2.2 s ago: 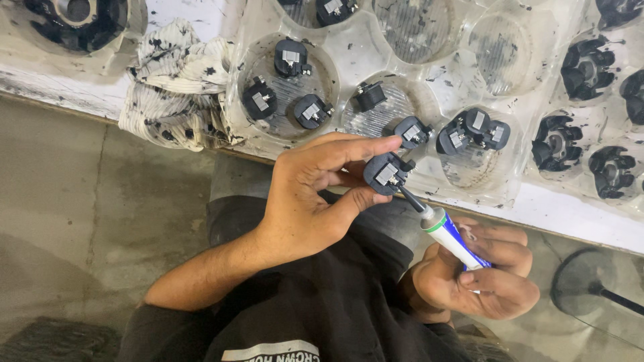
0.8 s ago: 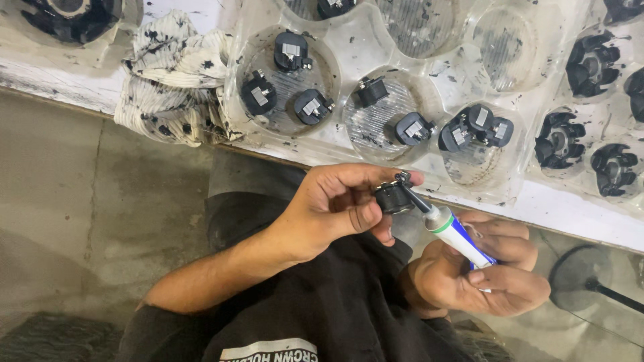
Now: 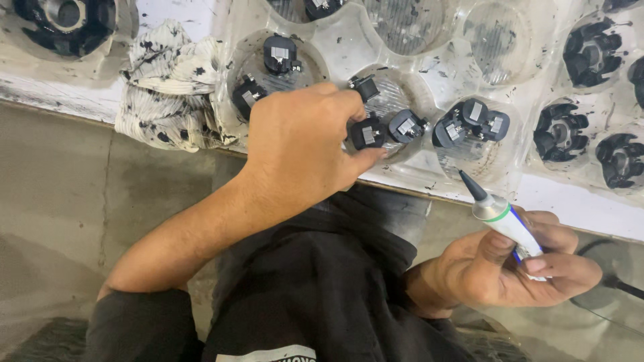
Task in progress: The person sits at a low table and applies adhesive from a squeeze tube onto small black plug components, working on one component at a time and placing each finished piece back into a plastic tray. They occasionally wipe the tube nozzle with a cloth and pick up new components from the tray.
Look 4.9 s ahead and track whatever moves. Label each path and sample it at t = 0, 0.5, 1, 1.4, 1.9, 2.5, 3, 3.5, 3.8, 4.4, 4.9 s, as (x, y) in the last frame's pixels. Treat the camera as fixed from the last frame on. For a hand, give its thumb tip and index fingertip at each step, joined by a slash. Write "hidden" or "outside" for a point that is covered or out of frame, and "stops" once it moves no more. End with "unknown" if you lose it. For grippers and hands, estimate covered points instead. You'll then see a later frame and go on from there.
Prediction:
white and blue adhesive tube: (506, 221) (508, 219) (509, 214) (493, 215) (414, 233) (404, 219) (411, 219) (408, 218) (419, 222) (423, 222) (419, 216)
small black plug component: (364, 88) (365, 100) (365, 113) (366, 124) (340, 164) (348, 165) (353, 165) (353, 160) (361, 172) (374, 188) (366, 183)
left hand: (381, 155)/(360, 119) (371, 117)/(388, 97) (384, 99)/(395, 89) (367, 146)/(365, 94) (347, 175)/(329, 130) (335, 179)/(343, 130) (340, 183)/(349, 131) (347, 180)/(347, 127) (359, 192)/(362, 138) (356, 210)/(372, 163) (346, 195)/(370, 160)
right hand: (504, 231)/(543, 259) (507, 227)/(542, 251) (511, 218)/(546, 241) (497, 221)/(539, 229) (412, 238)/(451, 259) (398, 218)/(438, 248) (400, 223)/(438, 252) (399, 220)/(435, 249) (416, 222)/(453, 252) (424, 207)/(454, 252) (418, 207)/(450, 243)

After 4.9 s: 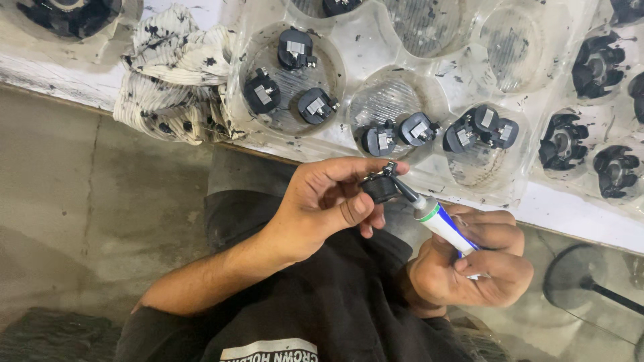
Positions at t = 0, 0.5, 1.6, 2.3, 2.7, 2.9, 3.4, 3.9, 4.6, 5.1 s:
white and blue adhesive tube: (442, 224) (502, 223) (601, 274) (611, 262) (502, 238) (488, 235) (472, 224) (476, 227) (491, 234) (487, 230)
small black plug component: (380, 186) (371, 66) (390, 88) stops
small black plug component: (504, 133) (504, 133) hidden (525, 170) (431, 168) (418, 168) (411, 166) (413, 163) (426, 192) (420, 189)
left hand: (371, 201)/(394, 166) (372, 100)/(394, 43) (537, 134)/(540, 136) (546, 201)/(592, 174) (446, 190)/(461, 137) (420, 182)/(445, 135) (396, 179)/(431, 131) (406, 184)/(432, 130) (427, 214)/(442, 169) (414, 203)/(434, 170)
right hand: (442, 215)/(472, 252) (502, 228)/(533, 253) (601, 279)/(619, 291) (599, 263)/(611, 284) (498, 229)/(540, 266) (486, 225)/(523, 263) (475, 209)/(505, 256) (479, 215)/(506, 261) (495, 225)/(528, 269) (489, 216)/(518, 263)

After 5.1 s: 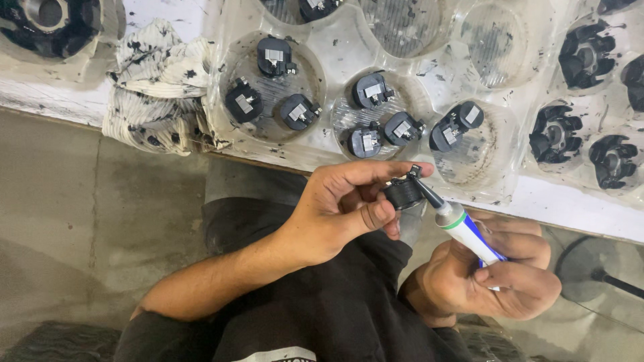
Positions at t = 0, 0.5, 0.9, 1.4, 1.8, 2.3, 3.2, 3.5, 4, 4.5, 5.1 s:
white and blue adhesive tube: (465, 231) (549, 252) (614, 251) (608, 233) (607, 239) (601, 261) (494, 247) (482, 243) (482, 246) (479, 247) (490, 254)
small black plug component: (404, 191) (420, 197) (493, 167) (472, 173) stops
small black plug component: (446, 136) (446, 136) hidden hidden hidden hidden (417, 178) (418, 176) (418, 179) (414, 176) (424, 205)
left hand: (389, 207)/(409, 172) (428, 221)/(441, 172) (496, 167)/(554, 150) (497, 164)/(505, 162) (475, 169)/(488, 120) (485, 163)/(500, 139) (416, 198)/(433, 158) (418, 198)/(439, 153) (422, 207)/(437, 157) (418, 205)/(431, 155) (430, 236)/(446, 186)
right hand: (466, 217)/(497, 263) (538, 249)/(575, 278) (607, 253)/(628, 278) (607, 241)/(627, 263) (609, 247)/(625, 268) (601, 271)/(612, 292) (489, 246)/(529, 279) (479, 238)/(512, 273) (477, 229)/(505, 274) (473, 233)/(502, 277) (497, 244)/(521, 286)

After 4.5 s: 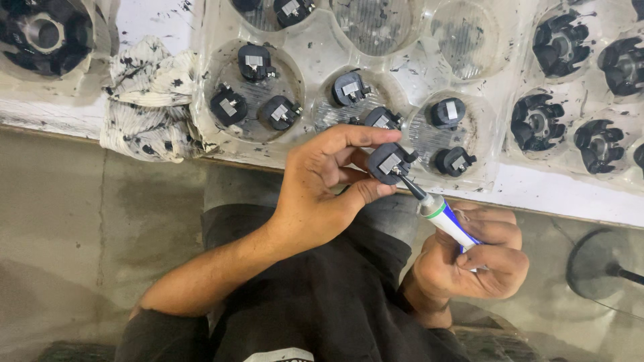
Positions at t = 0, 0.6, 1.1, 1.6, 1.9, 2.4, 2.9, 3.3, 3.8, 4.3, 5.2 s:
white and blue adhesive tube: (449, 222) (459, 227) (459, 225) (551, 252) (560, 242) (504, 222) (307, 209) (297, 211) (204, 187) (194, 203) (221, 200)
stained white cloth: (149, 103) (149, 103) (149, 103) (149, 103) (149, 103) (149, 103) (149, 103) (166, 102) (176, 136) (185, 156) (195, 184)
small black plug component: (389, 163) (402, 190) (399, 186) (422, 148) (433, 139) (422, 139) stops
left hand: (386, 185)/(392, 135) (398, 212)/(410, 164) (390, 205)/(406, 167) (432, 174)/(446, 127) (436, 153)/(427, 126) (313, 152)/(305, 101) (60, 132)/(99, 102) (100, 102)/(97, 88) (133, 177)/(113, 165) (117, 209)/(102, 153) (128, 229)/(118, 202)
right hand: (442, 209)/(473, 250) (463, 216)/(491, 257) (457, 218)/(488, 255) (547, 245)/(566, 276) (560, 243)/(577, 274) (500, 221)/(525, 243) (303, 214)/(346, 220) (292, 218)/(332, 221) (211, 196)/(238, 190) (198, 209)/(201, 192) (242, 206)/(250, 180)

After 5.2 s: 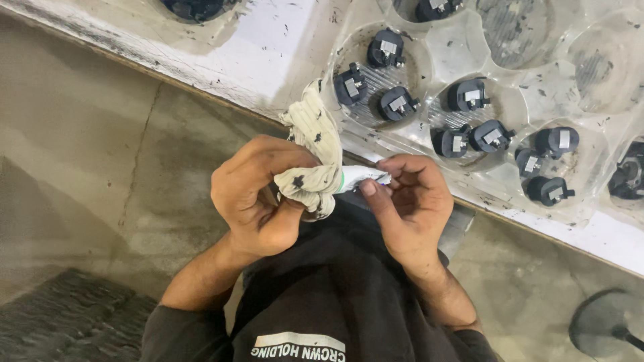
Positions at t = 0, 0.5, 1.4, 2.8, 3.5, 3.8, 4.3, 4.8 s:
white and blue adhesive tube: (352, 178) (363, 184) (374, 213) (366, 212) (364, 200) (359, 203) (356, 216) (361, 210)
stained white cloth: (312, 156) (319, 164) (339, 178) (338, 177) (328, 173) (325, 171) (325, 177) (332, 174)
left hand: (294, 187)/(301, 160) (316, 192)/(319, 166) (334, 190)/(345, 173) (331, 192)/(341, 176) (330, 183)/(332, 168) (332, 181)/(332, 165) (322, 185)/(327, 165) (330, 184)/(333, 171)
right hand: (371, 188)/(389, 165) (412, 177)/(405, 170) (373, 239)/(370, 234) (368, 225)/(363, 225) (360, 221)/(358, 222) (366, 217)/(353, 223) (369, 234)/(349, 236) (367, 221)/(360, 230)

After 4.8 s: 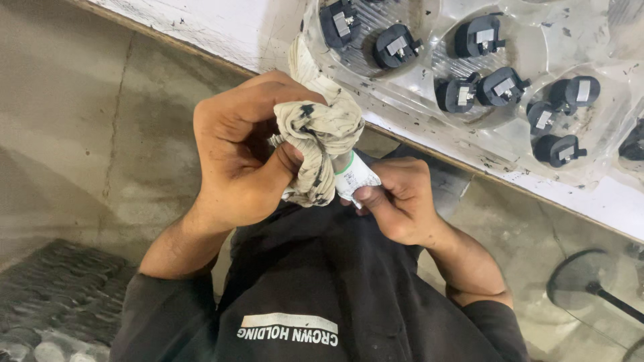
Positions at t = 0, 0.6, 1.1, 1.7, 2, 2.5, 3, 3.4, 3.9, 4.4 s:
white and blue adhesive tube: (351, 173) (351, 172) (364, 169) (375, 173) (379, 170) (364, 163) (361, 164) (362, 177) (379, 177) (387, 149)
stained white cloth: (317, 131) (306, 126) (323, 123) (344, 112) (342, 123) (331, 117) (344, 122) (334, 116) (341, 122) (311, 120)
left hand: (311, 138)/(315, 120) (304, 130)/(308, 108) (326, 121)/(329, 94) (341, 107)/(344, 74) (344, 122)/(351, 95) (337, 116)/(341, 90) (330, 118)/(337, 93) (324, 104)/(329, 88) (339, 136)/(350, 109) (308, 137)/(316, 118)
right hand: (358, 185)/(350, 195) (366, 223)/(352, 179) (374, 202)/(384, 179) (375, 228)/(378, 209) (385, 214)/(388, 203) (366, 200)/(393, 192) (362, 194)/(397, 182) (359, 237)/(373, 221) (392, 215)/(429, 173) (377, 167)/(410, 138)

